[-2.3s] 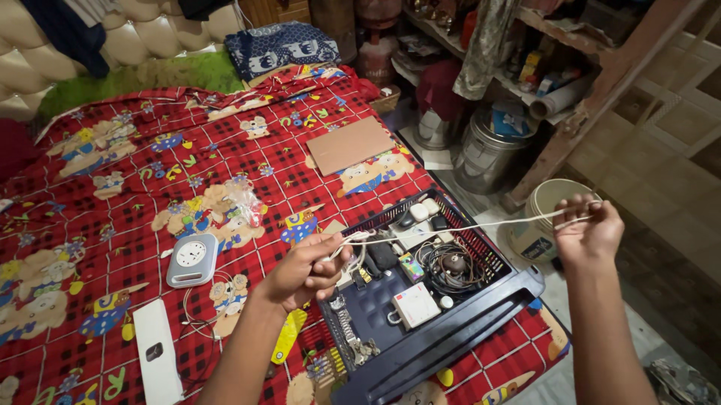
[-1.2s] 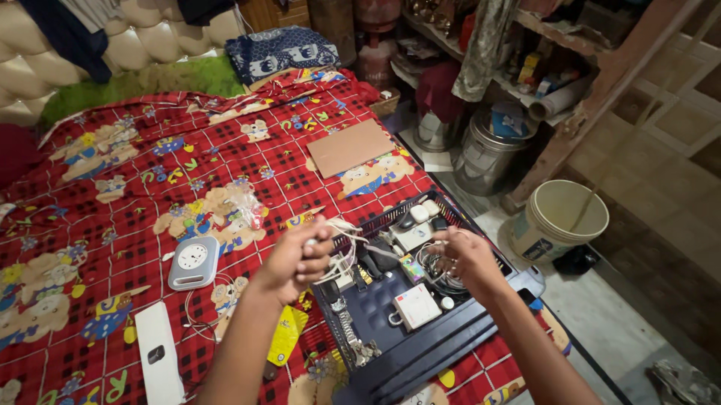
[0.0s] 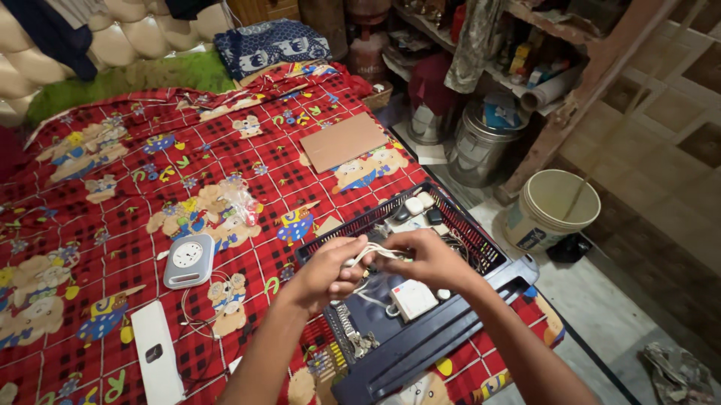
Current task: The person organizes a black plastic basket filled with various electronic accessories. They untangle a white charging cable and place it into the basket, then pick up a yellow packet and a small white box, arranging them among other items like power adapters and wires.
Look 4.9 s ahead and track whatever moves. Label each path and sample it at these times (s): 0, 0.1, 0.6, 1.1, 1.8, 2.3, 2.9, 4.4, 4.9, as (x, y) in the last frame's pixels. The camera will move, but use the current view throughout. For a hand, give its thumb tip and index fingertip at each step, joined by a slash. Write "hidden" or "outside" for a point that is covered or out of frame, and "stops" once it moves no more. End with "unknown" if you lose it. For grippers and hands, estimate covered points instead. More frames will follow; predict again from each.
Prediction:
long white charging cable: (373, 252) (369, 257) (371, 255) (368, 256) (375, 253) (355, 251) (384, 296) (351, 202) (343, 205)
left hand: (362, 237)/(364, 262) (356, 241)/(360, 266) (355, 245)/(359, 268) (358, 245)/(362, 268) (352, 245)/(353, 265) (334, 233)/(339, 248) (378, 261)/(384, 279) (336, 183)/(336, 182) (351, 187)/(354, 189)
right hand: (383, 264)/(379, 254) (392, 263)/(390, 260) (400, 260)/(395, 248) (423, 211)/(417, 216) (401, 259)/(399, 254) (402, 267)/(400, 268) (391, 308)/(384, 294) (373, 191)/(365, 195) (353, 197)/(343, 192)

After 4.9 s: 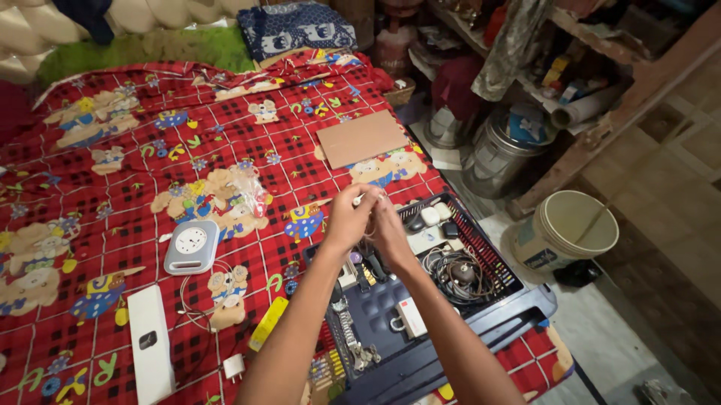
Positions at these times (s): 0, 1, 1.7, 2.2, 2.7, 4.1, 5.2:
long white charging cable: (365, 209) hidden (372, 227) (371, 224) hidden hidden hidden
yellow plastic packet: (267, 323) (267, 323) (267, 323) (267, 323) (283, 308) (412, 230) (427, 262)
left hand: (377, 191)/(379, 193) (368, 201)/(369, 202) (362, 206)/(362, 205) (390, 243)/(375, 212) (292, 339)/(265, 302) (424, 246)/(387, 197) (439, 272)/(407, 221)
right hand: (378, 202)/(366, 194) (349, 230)/(386, 179) (376, 220)/(364, 214) (390, 212)/(376, 217) (398, 237)/(396, 248) (413, 216)/(412, 211) (425, 261)/(418, 255)

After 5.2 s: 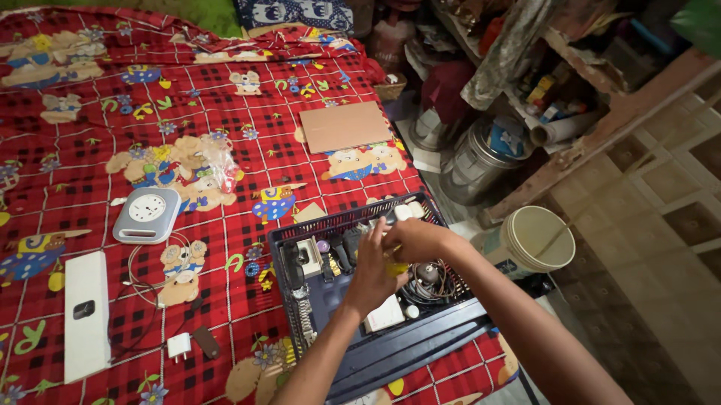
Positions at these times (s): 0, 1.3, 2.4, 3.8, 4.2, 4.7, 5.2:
yellow plastic packet: (395, 263) (387, 256) (378, 223) (437, 234) (434, 245) (429, 244) (429, 248)
left hand: (407, 274)/(380, 221) (409, 288)/(379, 224) (381, 240)/(368, 218) (443, 256)/(410, 204) (431, 269)/(412, 228) (428, 272)/(407, 231) (435, 276)/(414, 238)
right hand: (394, 262)/(387, 255) (391, 255)/(396, 248) (374, 253)/(374, 242) (435, 230)/(434, 230) (459, 282)/(467, 286) (439, 254)/(446, 256) (477, 224)/(473, 228)

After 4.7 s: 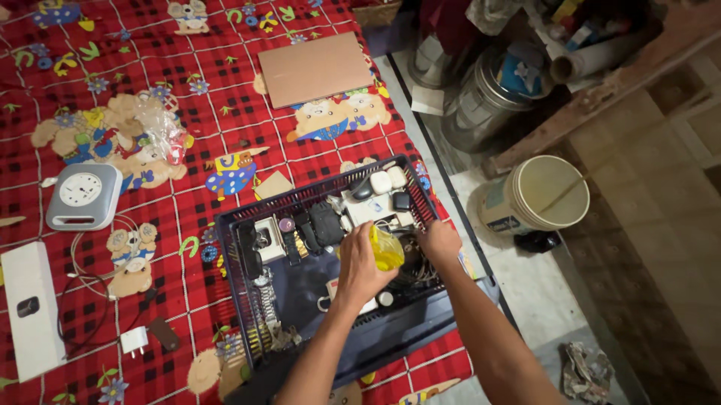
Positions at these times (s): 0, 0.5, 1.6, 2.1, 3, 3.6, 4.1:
yellow plastic packet: (385, 250) (381, 257) (430, 285) (426, 292) (419, 278) (429, 270) (424, 270)
short white cable: hidden (438, 215) (444, 230) (470, 242) (434, 236) hidden hidden
left hand: (396, 267)/(370, 220) (400, 278)/(379, 228) (444, 304)/(428, 217) (440, 309)/(430, 221) (442, 320)/(426, 217) (436, 288)/(419, 207) (434, 282)/(404, 210)
right hand: (421, 232)/(429, 234) (461, 208)/(455, 211) (462, 242)/(457, 221) (490, 220)/(478, 221) (450, 239)/(445, 228) (432, 260)/(429, 251) (439, 267)/(428, 251)

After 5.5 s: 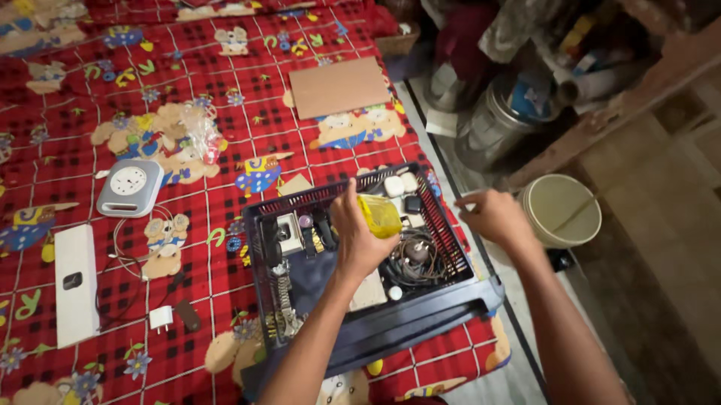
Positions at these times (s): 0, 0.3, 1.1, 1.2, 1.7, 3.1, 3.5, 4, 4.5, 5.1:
yellow plastic packet: (380, 216) (370, 227) (373, 227) (366, 226) (313, 236) (394, 237) (389, 230) (388, 222) (380, 233) (295, 246)
short black cable: hidden hidden (464, 234) (452, 218) (355, 276) (398, 232) (389, 214) hidden hidden hidden
left hand: (399, 233)/(351, 181) (390, 243)/(339, 194) (391, 241)/(342, 194) (384, 239)/(332, 194) (336, 243)/(275, 213) (421, 250)/(369, 200) (409, 247)/(354, 196) (410, 237)/(375, 192) (398, 243)/(359, 200) (314, 253)/(274, 225)
right hand: (458, 225)/(452, 212) (442, 271)/(461, 255) (479, 230)/(482, 235) (468, 218)/(470, 222) (378, 265)/(385, 265) (415, 241)/(412, 225) (405, 217)/(404, 205) (392, 234)/(391, 231) (406, 219)/(404, 203) (357, 249)/(359, 241)

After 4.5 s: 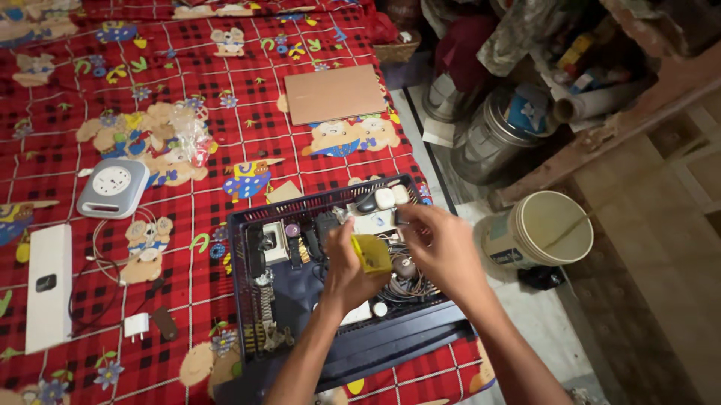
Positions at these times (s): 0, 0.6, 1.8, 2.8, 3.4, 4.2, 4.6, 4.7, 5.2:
yellow plastic packet: (372, 253) (285, 260) (287, 303) stops
long black cable: hidden (355, 253) (382, 227) (298, 230) (306, 222) (325, 209) (289, 232) (290, 235) (324, 242)
left hand: (390, 263)/(351, 218) (305, 267)/(264, 237) (343, 228)/(353, 229) (73, 150)/(90, 169) (268, 216)/(275, 198) (316, 209)/(331, 215) (246, 167)/(251, 170) (228, 158)/(237, 162) (255, 172)/(269, 186)
right hand: (399, 240)/(397, 223) (350, 263)/(352, 255) (423, 214)/(414, 219) (469, 257)/(464, 266) (335, 247)/(336, 221) (320, 226)/(322, 221) (330, 292)/(325, 297) (345, 293)/(335, 296) (404, 254)/(396, 249)

